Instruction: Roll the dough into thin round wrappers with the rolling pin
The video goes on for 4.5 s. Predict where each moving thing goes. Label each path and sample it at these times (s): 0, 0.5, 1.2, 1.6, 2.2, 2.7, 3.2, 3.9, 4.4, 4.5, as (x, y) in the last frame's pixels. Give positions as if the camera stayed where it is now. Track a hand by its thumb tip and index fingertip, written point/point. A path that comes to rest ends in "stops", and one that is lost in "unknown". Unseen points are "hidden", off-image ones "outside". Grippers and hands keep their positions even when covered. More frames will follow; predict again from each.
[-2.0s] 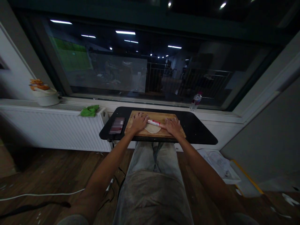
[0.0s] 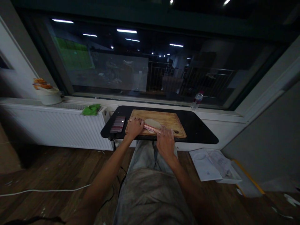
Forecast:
wooden rolling pin with red and white label: (150, 128) (149, 130) (151, 126) (151, 122) (152, 123) (151, 127) (151, 126) (152, 121) (155, 113) (157, 112)
left hand: (143, 121)/(142, 124) (141, 124)/(141, 126) (142, 120)/(142, 121) (143, 118)/(141, 119) (144, 118)/(142, 120) (145, 119)/(144, 121) (145, 119)/(146, 117) (147, 117)/(144, 114) (153, 125)/(149, 121) (156, 128)/(151, 123)
right hand: (159, 134)/(161, 126) (159, 135)/(160, 127) (158, 122)/(159, 121) (157, 115)/(158, 119) (158, 119)/(158, 119) (158, 131)/(158, 124) (155, 129)/(158, 124) (156, 122)/(157, 120) (160, 119)/(160, 115) (161, 118)/(161, 115)

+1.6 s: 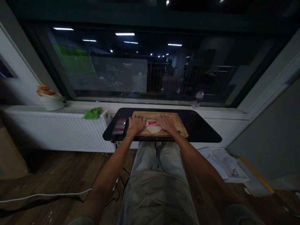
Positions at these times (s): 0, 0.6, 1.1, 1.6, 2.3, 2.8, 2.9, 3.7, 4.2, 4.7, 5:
wooden rolling pin with red and white label: (152, 123) (153, 124) (153, 128) (152, 127) (153, 122) (156, 113) (158, 112) (162, 111) (160, 111) (155, 123) (157, 128)
flat piece of pale dough: (154, 127) (154, 127) (154, 127) (154, 127) (154, 127) (155, 126) (155, 126) (160, 126) (160, 127) stops
left hand: (144, 119)/(143, 121) (145, 119)/(143, 121) (146, 121)/(145, 122) (146, 120)/(147, 118) (148, 118)/(145, 115) (154, 126)/(151, 122) (157, 128)/(153, 123) (162, 129)/(158, 121) (160, 133)/(158, 121) (143, 115)/(143, 113) (148, 122)/(148, 121)
right hand: (158, 116)/(159, 119) (160, 119)/(159, 120) (159, 131)/(160, 125) (157, 130)/(159, 124) (158, 122)/(158, 120) (162, 119)/(161, 116) (163, 119)/(162, 115) (165, 117)/(165, 115) (164, 118)/(164, 115) (164, 125)/(161, 122) (164, 127)/(162, 126)

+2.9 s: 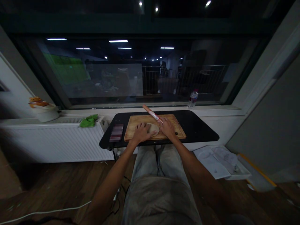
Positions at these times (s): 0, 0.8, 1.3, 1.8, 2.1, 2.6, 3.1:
wooden rolling pin with red and white label: (154, 115) (158, 114) (156, 114) (152, 126) (154, 131) stops
left hand: (155, 131)/(150, 126) (160, 132)/(154, 124) (157, 136)/(155, 124) (139, 119)/(139, 117) (145, 125)/(145, 124) (145, 128)/(145, 125) (145, 127)/(143, 129)
right hand: (159, 121)/(158, 117) (162, 119)/(161, 117) (161, 120)/(160, 117) (161, 127)/(158, 125) (161, 129)/(159, 128) (166, 125)/(165, 127) (166, 126)/(166, 129)

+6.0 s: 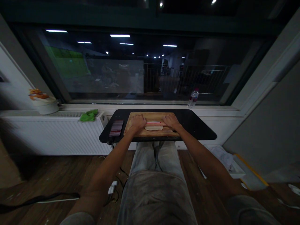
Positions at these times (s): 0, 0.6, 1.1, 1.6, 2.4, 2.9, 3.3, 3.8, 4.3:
wooden rolling pin with red and white label: (154, 122) (154, 124) (153, 121) (153, 120) (153, 124) (153, 130) (153, 130) (153, 126) (153, 123)
left hand: (144, 119)/(142, 119) (144, 119)/(143, 119) (142, 116)/(141, 116) (143, 115)/(142, 113) unknown
right hand: (163, 119)/(165, 119) (163, 114)/(165, 117) (163, 111)/(165, 115) (164, 109)/(166, 112) (161, 121)/(159, 119) (162, 128)/(161, 125) (162, 129)/(161, 124) (160, 121)/(160, 118) (159, 116)/(159, 118)

